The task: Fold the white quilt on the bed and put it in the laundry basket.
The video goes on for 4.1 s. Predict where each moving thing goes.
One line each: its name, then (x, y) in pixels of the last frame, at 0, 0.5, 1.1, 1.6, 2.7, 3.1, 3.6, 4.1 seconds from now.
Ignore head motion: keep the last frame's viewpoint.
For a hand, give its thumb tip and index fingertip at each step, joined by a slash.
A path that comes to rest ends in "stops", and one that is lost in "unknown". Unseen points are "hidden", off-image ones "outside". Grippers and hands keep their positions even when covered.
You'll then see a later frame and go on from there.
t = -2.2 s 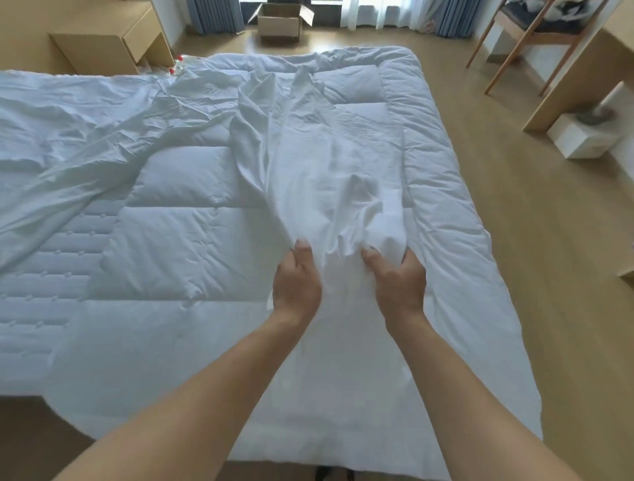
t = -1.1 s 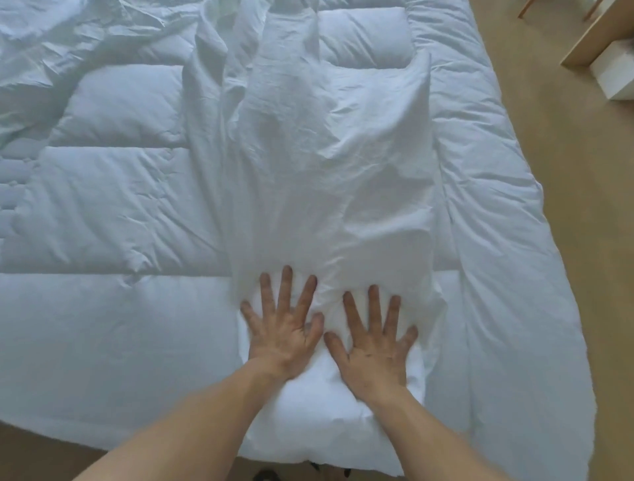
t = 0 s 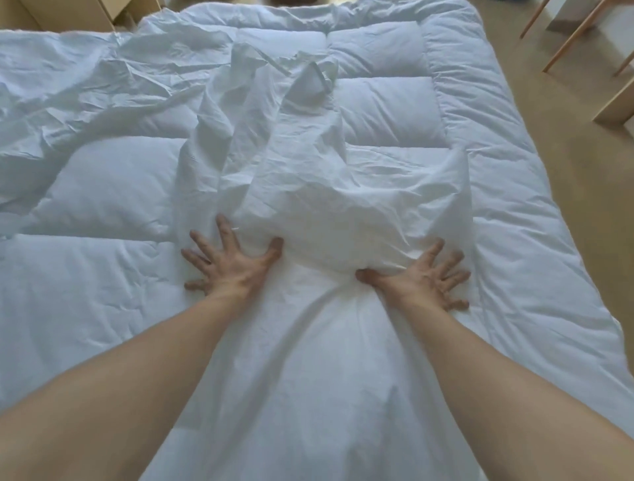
white quilt cover: (322, 263) (312, 266) outside outside (340, 465) (319, 390) (316, 367) outside
left hand: (281, 239)/(217, 218) (286, 186)/(269, 214) (237, 296)/(256, 321) outside outside/(300, 441) (291, 309)/(238, 273) (304, 256)/(296, 261) (262, 408)/(280, 400)
right hand: (354, 272)/(444, 240) (324, 232)/(347, 226) (441, 375)/(486, 356) outside outside (312, 356)/(382, 271) (313, 290)/(352, 252) (391, 388)/(407, 423)

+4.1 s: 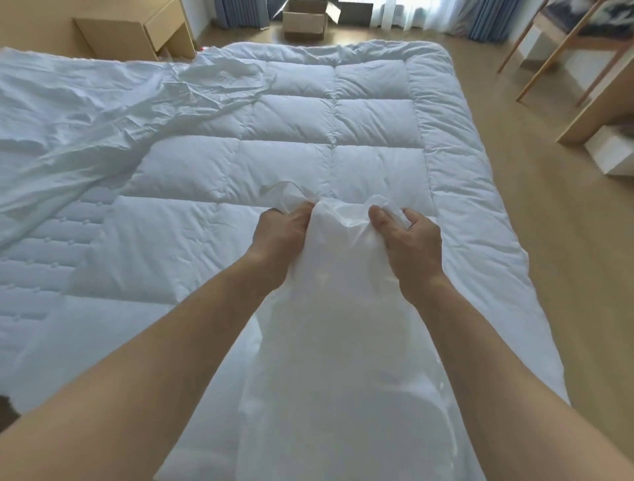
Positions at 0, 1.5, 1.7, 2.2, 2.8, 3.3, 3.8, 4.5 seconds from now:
white quilt cover: (342, 327) (346, 358) (346, 364) (343, 354) (365, 312) (370, 312) (364, 305) (357, 319)
left hand: (323, 199)/(323, 220) (326, 345)/(305, 318) (334, 342)/(303, 314) (329, 332)/(306, 312) (376, 288)/(371, 260) (357, 265)/(358, 257) (357, 269)/(332, 261) (343, 288)/(301, 281)
right hand: (370, 207)/(376, 222) (346, 364)/(372, 323) (354, 355)/(383, 323) (344, 347)/(371, 311) (377, 310)/(393, 304) (368, 285)/(382, 249) (365, 281)/(385, 256) (356, 291)/(377, 276)

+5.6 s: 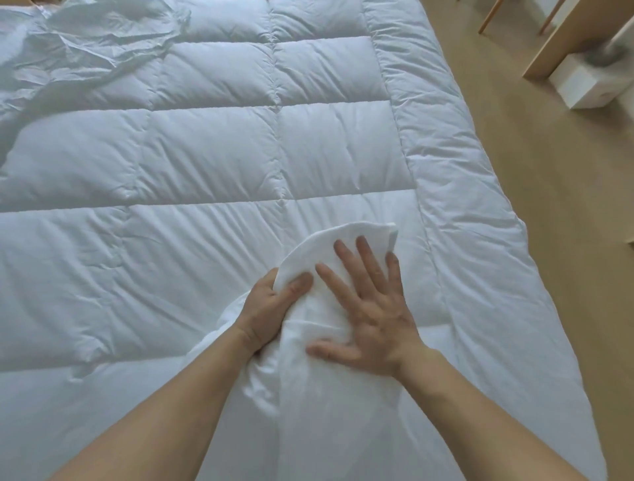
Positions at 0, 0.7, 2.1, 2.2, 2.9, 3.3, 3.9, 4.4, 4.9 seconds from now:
white quilt cover: (322, 347) (271, 340) (281, 354) (283, 335) (276, 359) (280, 375) (283, 383) (289, 387) (286, 391)
left hand: (310, 275)/(308, 276) (316, 332)/(286, 288) (269, 315)/(254, 275) (261, 284)/(248, 244) (225, 348)/(216, 294) (270, 281)/(272, 294) (248, 305)/(249, 325) (283, 301)/(270, 285) (278, 317)/(270, 328)
right hand: (306, 344)/(315, 259) (290, 320)/(333, 265) (295, 349)/(310, 268) (297, 319)/(316, 228) (262, 365)/(262, 279) (260, 366)/(290, 273) (289, 332)/(331, 302) (296, 322)/(349, 298) (287, 338)/(320, 310)

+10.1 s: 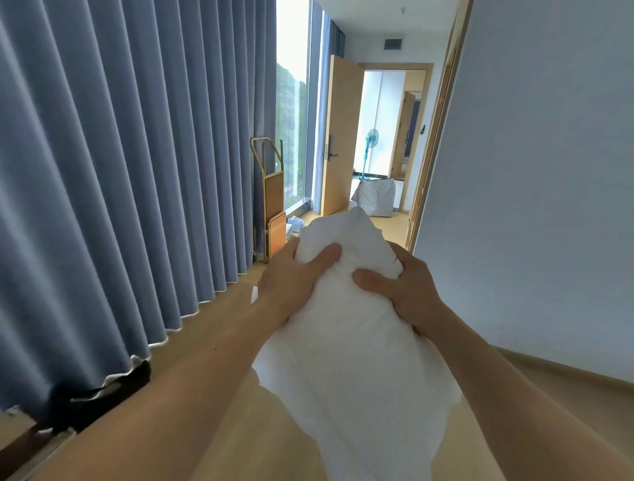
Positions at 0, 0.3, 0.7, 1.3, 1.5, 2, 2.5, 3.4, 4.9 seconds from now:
white quilt cover: (355, 342) (353, 267) (367, 218) (340, 185) (342, 180) (350, 167) (350, 158) (374, 153) (383, 144)
left hand: (338, 243)/(324, 245) (345, 207)/(335, 209) (357, 176)/(349, 176) (336, 161)/(331, 165) (338, 160)/(335, 163) (346, 149)/(342, 151) (349, 145)/(346, 148) (372, 142)/(370, 144) (382, 137)/(380, 140)
right hand: (354, 274)/(361, 245) (355, 226)/(361, 210) (366, 188)/(368, 179) (341, 169)/(345, 162) (342, 166)/(346, 161) (351, 154)/(353, 151) (351, 149)/(354, 146) (375, 147)/(377, 145) (384, 139)/(385, 137)

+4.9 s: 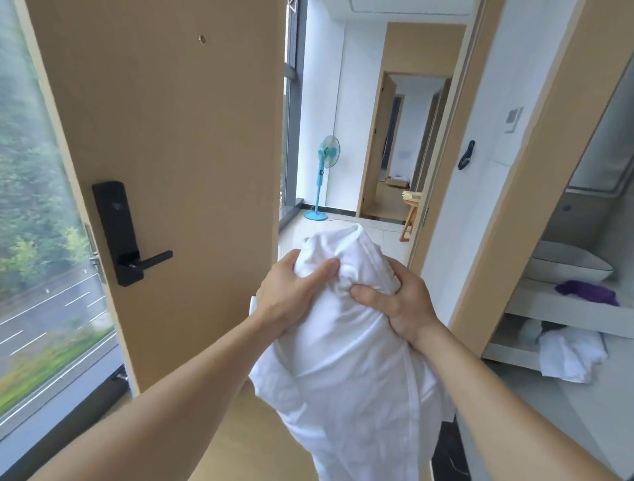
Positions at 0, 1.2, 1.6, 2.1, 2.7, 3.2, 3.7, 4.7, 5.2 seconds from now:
white quilt cover: (347, 352) (329, 197) (324, 226) (339, 278) (333, 291) (331, 304) (336, 300) (341, 305) (336, 271)
houndstooth laundry bag: (331, 390) (331, 390) (331, 390) (331, 390) (330, 347) (326, 332) (325, 340) (320, 342) (323, 305)
left hand: (336, 259)/(321, 262) (329, 175)/(325, 179) (324, 219)/(320, 223) (330, 280)/(326, 286) (299, 286)/(296, 282) (305, 276)/(303, 277) (300, 281)/(299, 284) (313, 285)/(309, 287) (301, 264)/(300, 266)
right hand: (352, 290)/(361, 261) (332, 183)/(338, 176) (327, 227)/(332, 221) (336, 285)/(338, 281) (329, 301)/(332, 292) (338, 310)/(337, 311) (375, 314)/(381, 313) (374, 314)/(373, 316) (369, 283)/(366, 280)

